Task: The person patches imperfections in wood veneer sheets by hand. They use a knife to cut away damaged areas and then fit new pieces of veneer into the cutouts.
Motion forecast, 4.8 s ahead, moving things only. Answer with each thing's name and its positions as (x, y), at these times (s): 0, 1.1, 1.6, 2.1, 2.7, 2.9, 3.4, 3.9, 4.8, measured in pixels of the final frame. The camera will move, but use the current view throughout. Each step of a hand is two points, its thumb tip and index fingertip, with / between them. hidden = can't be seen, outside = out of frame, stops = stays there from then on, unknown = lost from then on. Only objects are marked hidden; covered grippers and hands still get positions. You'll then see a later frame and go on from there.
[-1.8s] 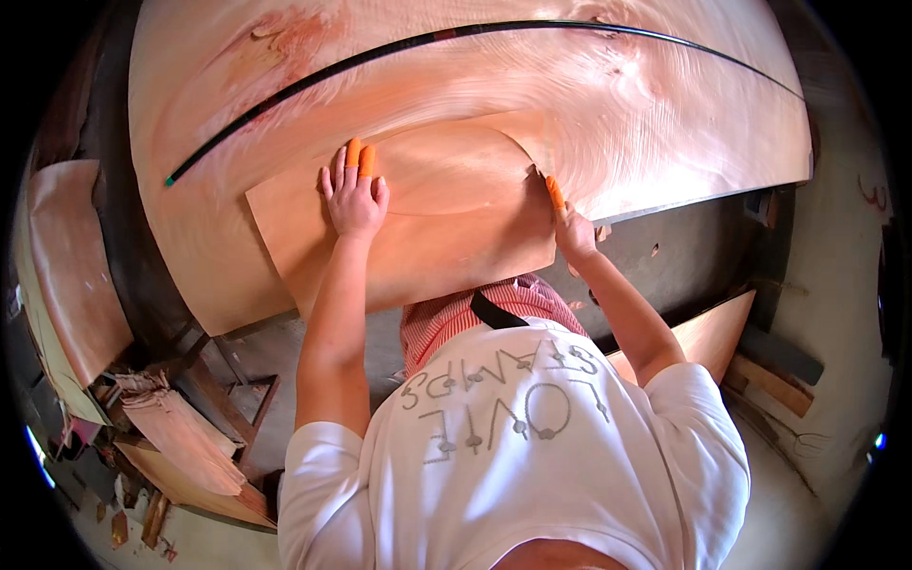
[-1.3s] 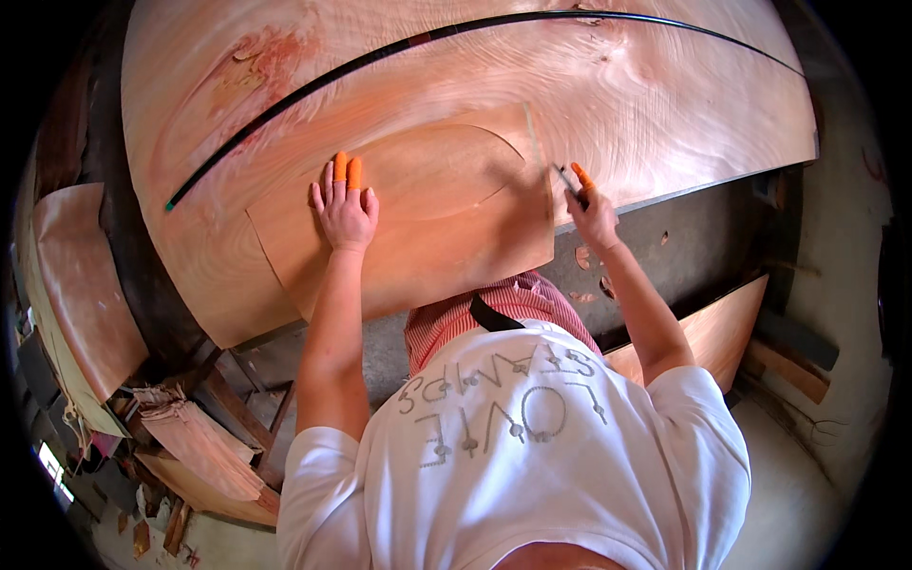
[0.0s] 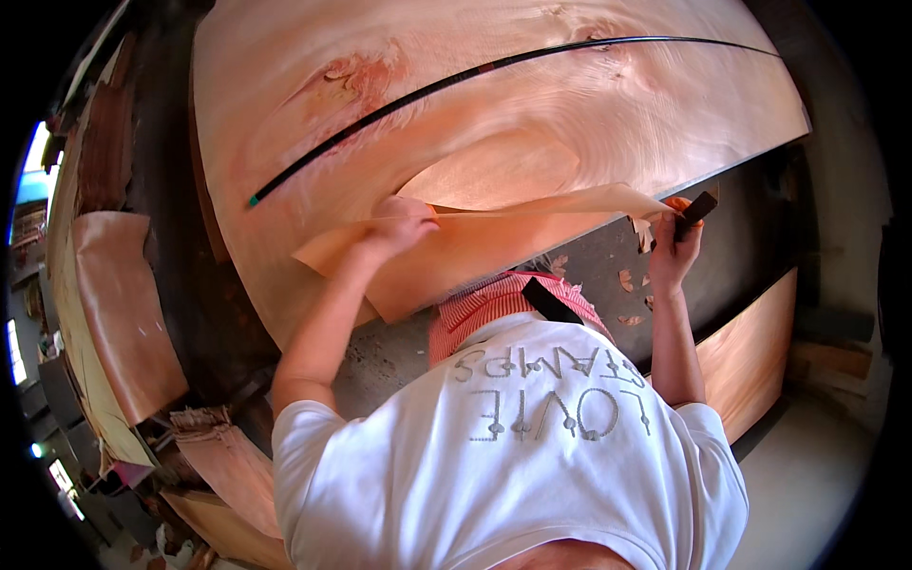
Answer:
black utility knife: (694, 214) (566, 156) (579, 159) (622, 147) (644, 105) (664, 89) (645, 103) (582, 142) (584, 143)
rectangular veneer piece with one oval cut: (477, 235) (406, 80) (390, 2) (390, 2) hidden hidden hidden hidden hidden
oval veneer patch: (492, 171) (507, 126) (595, 99) (570, 103) (566, 79) (590, 69) (520, 109) (489, 181) (492, 182)
damaged oval veneer cutout: hidden (471, 172) (481, 211) hidden hidden hidden hidden hidden hidden
left hand: (434, 225)/(428, 214) (466, 205)/(457, 185) (427, 242)/(414, 248) (362, 398)/(352, 391) (590, 123)/(575, 81) (615, 101)/(600, 57) (504, 114)/(499, 107) (426, 223)/(402, 222) unknown
right hand: (669, 211)/(675, 203) (549, 169)/(558, 161) (575, 137)/(570, 142) (622, 123)/(621, 127) (633, 88)/(638, 96) (647, 78)/(653, 85) (629, 107)/(631, 96) (571, 161)/(575, 159) (572, 159)/(576, 158)

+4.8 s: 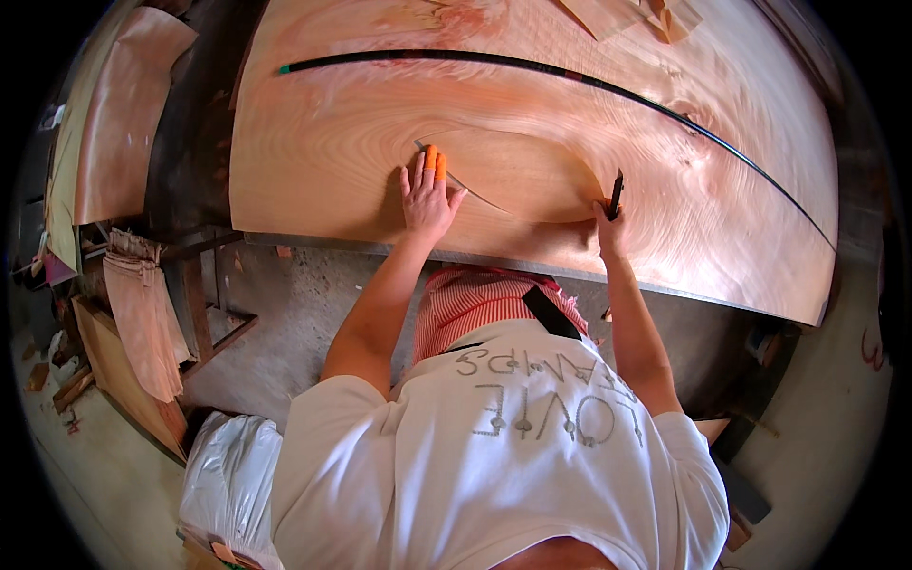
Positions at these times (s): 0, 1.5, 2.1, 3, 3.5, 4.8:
black utility knife: (616, 195) (613, 192) (600, 232) (586, 232) stops
right hand: (595, 202)/(600, 204) (593, 199)/(597, 200) (597, 239)/(601, 241) (590, 244)/(593, 249) (592, 248)/(595, 251) (598, 250)/(594, 250)

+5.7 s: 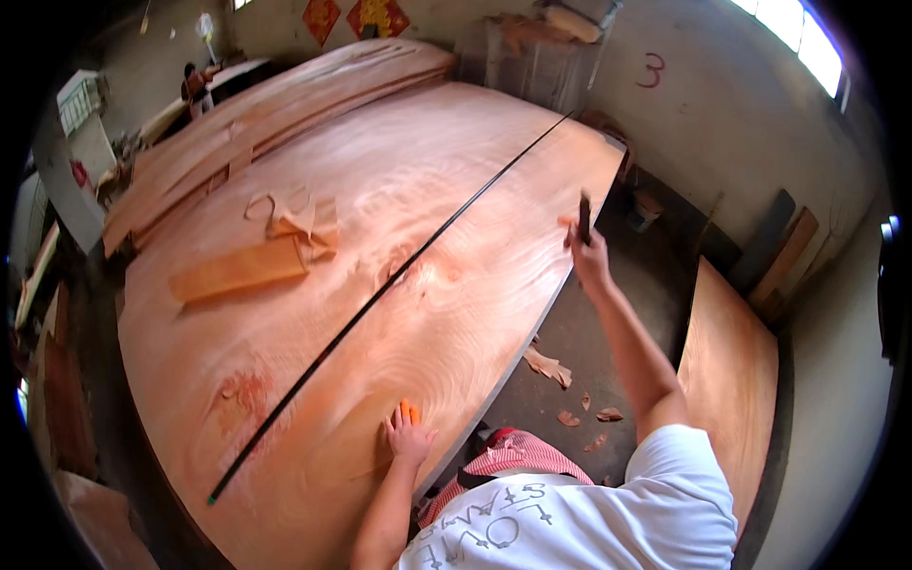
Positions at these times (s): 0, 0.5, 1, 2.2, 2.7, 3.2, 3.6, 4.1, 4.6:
black utility knife: (584, 218) (615, 38) (605, 40) (559, 184) (547, 239) (486, 320) (421, 382) (421, 380) (413, 396)
white tape strip: (598, 57) (588, 52) (586, 78) (568, 142) (532, 259) hidden hidden hidden (437, 414)
left hand: (435, 432)/(413, 406) (423, 437)/(396, 417) (429, 436)/(397, 421) (436, 431)/(410, 418) (429, 438)/(400, 416) (426, 430)/(400, 417) (436, 428)/(411, 410) (436, 418)/(416, 406) (411, 412)/(410, 414)
right hand: (571, 228)/(561, 226) (598, 23)/(595, 30) (591, 21)/(576, 23) (552, 171)/(546, 170) (533, 229)/(532, 228) (491, 336)/(475, 327) (429, 395)/(423, 389) (428, 393)/(417, 388) (428, 405)/(417, 398)

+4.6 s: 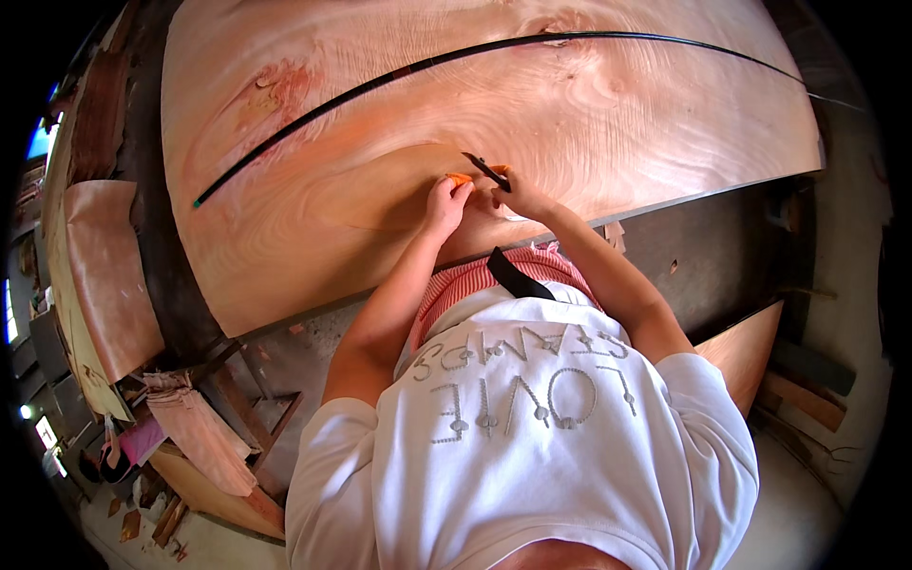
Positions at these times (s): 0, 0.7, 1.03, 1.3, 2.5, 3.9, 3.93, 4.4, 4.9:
black utility knife: (489, 172) (503, 174) (543, 174) (540, 169) (592, 167) (498, 160) (503, 169) (472, 213) (506, 189)
white tape strip: (500, 209) (489, 194) (503, 183) (515, 174) (568, 170) (476, 167) (478, 176) (455, 222) (491, 200)
left hand: (474, 186)/(471, 187) (475, 184)/(475, 183) (481, 199)/(478, 182) (493, 221)/(490, 193) (497, 210)/(492, 178) (426, 195)/(421, 170) (429, 201)/(424, 173) (453, 258)/(443, 222) (457, 258)/(448, 226)
right hand: (497, 192)/(491, 176) (502, 198)/(504, 193) (534, 195)/(537, 199) (521, 186)/(520, 193) (577, 179)/(577, 183) (489, 178)/(491, 183) (491, 187)/(492, 192) (466, 230)/(469, 233) (497, 207)/(495, 205)

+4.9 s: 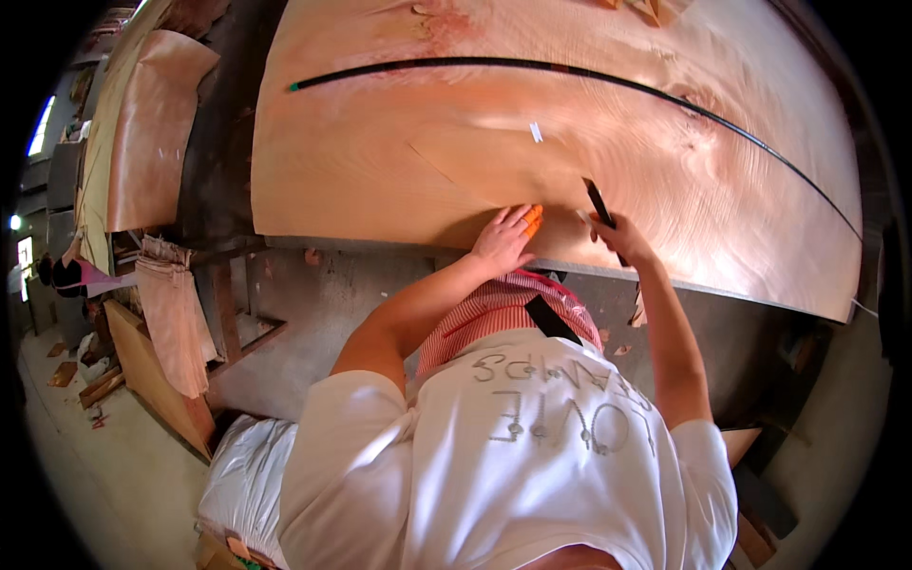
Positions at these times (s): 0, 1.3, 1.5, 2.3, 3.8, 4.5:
black utility knife: (603, 214) (447, 145) (442, 143) (508, 193) (578, 224) (766, 210)
large knotted veneer sheet: (570, 93) (570, 93) (570, 93) (570, 93) (574, 92) (628, 103)
white tape strip: (584, 218) hidden hidden (472, 188) (475, 203) (475, 203)
left hand: (531, 256)/(538, 223) (428, 181)/(423, 148) (429, 181)/(425, 146) (463, 227)/(472, 189) (397, 180)/(394, 146) (535, 74)/(524, 54)
right hand: (589, 226)/(586, 224) (438, 159)/(452, 154) (444, 157)/(456, 147) (498, 207)/(508, 207) (578, 230)/(578, 214) (771, 222)/(776, 207)

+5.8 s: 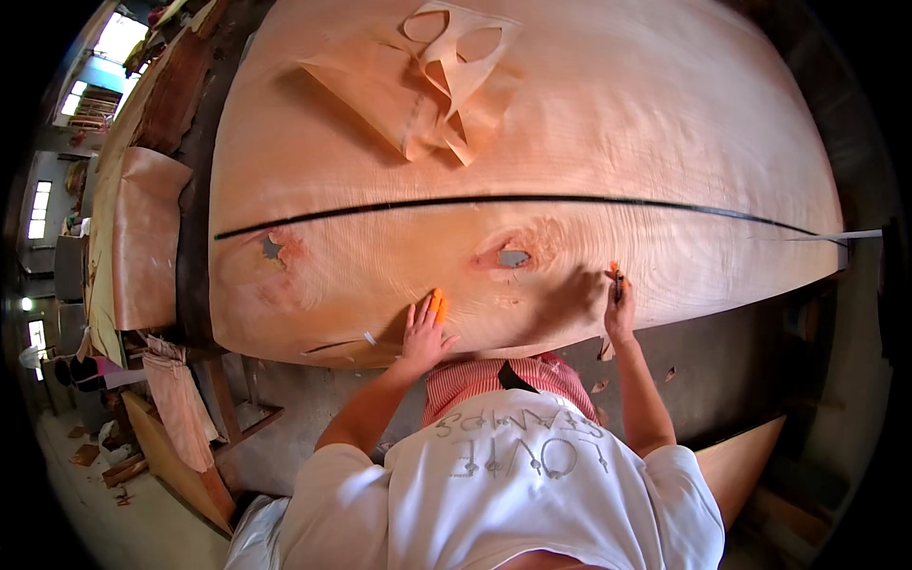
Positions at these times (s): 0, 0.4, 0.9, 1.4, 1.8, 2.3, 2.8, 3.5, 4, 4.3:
black utility knife: (618, 286) (573, 253) (581, 240) (575, 255) (574, 254) (582, 249) (547, 139) (562, 254) (571, 246) (577, 255)
rectangular veneer piece with one oval cut: (368, 100) (368, 100) (368, 100) (344, 62) (333, 110) stops
long black rod: (520, 198) (508, 247) (507, 244) (527, 234) (516, 226) (510, 228) (481, 62) (707, 148) stops
large knotted veneer sheet: (513, 178) (503, 159) stops
curled veneer scrap with several holes: (463, 68) (463, 68) (463, 68) (463, 68) (465, 68) (354, 101) (216, 217) (439, 237) (439, 245) (440, 246)
left hand: (456, 337)/(443, 301) (413, 287)/(408, 284) (413, 137)/(378, 123) (329, 95)/(300, 92) (446, 95)/(433, 96) (277, 134)/(281, 129) (208, 250)/(215, 242) (453, 257)/(461, 265) (443, 323)/(437, 324) (390, 230)/(384, 223)
right hand: (611, 287)/(614, 268) (563, 249)/(557, 244) (569, 242)/(562, 242) (559, 254)/(554, 255) (562, 251)/(558, 254) (566, 245)/(560, 246) (533, 140)/(526, 139) (547, 262)/(548, 272) (556, 256)/(556, 261) (564, 266)/(567, 272)

